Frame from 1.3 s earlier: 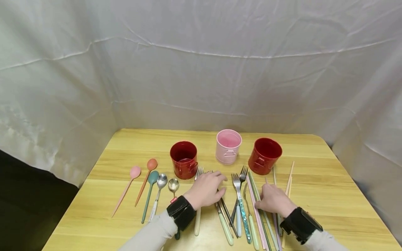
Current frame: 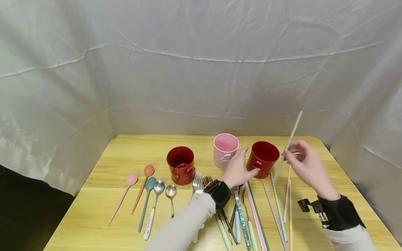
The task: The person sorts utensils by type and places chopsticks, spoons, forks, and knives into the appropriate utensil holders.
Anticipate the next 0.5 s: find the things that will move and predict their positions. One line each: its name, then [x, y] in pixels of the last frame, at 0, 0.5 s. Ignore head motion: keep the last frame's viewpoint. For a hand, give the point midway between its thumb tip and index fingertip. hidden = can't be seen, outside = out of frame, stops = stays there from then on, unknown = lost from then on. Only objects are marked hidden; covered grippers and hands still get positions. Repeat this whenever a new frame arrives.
pale green chopstick: [288, 147] [297, 127]
left hand: [254, 157] [265, 154]
right hand: [286, 151] [293, 132]

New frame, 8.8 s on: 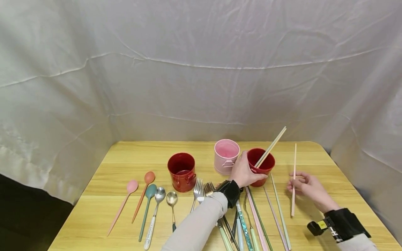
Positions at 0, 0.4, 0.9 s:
pale peach chopstick: [294, 180] [302, 160] [318, 128]
right hand: [290, 178] [297, 161] [304, 135]

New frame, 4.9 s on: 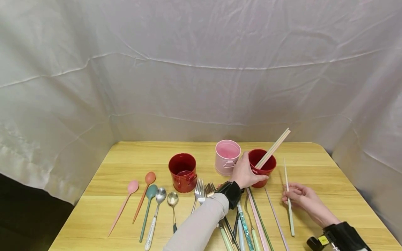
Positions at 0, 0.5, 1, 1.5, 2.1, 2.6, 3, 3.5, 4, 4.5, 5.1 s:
pale green chopstick: [289, 199] [292, 184] [299, 157] [302, 135] [277, 151] stops
lilac chopstick: [277, 222] [277, 222] [277, 222] [277, 222] [277, 222] [277, 222] [277, 222] [277, 222] [277, 222] [284, 218] [288, 218]
right hand: [285, 189] [291, 179] [296, 158] [294, 139] [282, 163] [278, 181] [275, 188] [275, 206] [278, 216] [282, 213] [283, 211]

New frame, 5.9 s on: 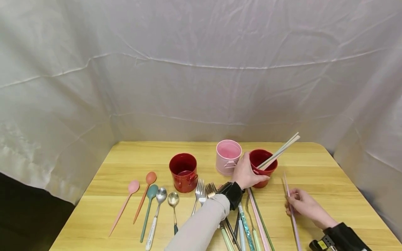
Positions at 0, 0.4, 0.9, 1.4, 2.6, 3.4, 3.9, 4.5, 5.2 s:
lilac chopstick: [291, 211] [291, 199] [298, 184] [305, 161] [291, 145] [278, 153] stops
right hand: [289, 197] [291, 184] [301, 174] [307, 155] [295, 142] [281, 176] [278, 187] [263, 211] [264, 218]

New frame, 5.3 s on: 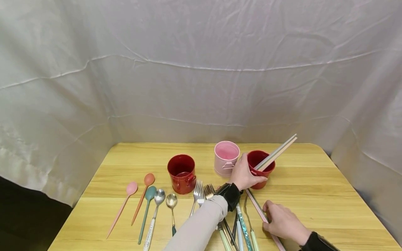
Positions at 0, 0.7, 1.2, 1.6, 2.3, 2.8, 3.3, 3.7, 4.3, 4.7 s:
dark green chopstick: [267, 220] [276, 220] [277, 221] [277, 221] [290, 221] [291, 207] [285, 176] [299, 147] [301, 139] [286, 158]
pair of pink chopsticks: [265, 221] [274, 221] stops
right hand: [265, 219] [274, 221] [277, 219] [277, 221] [287, 219] [288, 205] [284, 175] [297, 150] [295, 142] [283, 156]

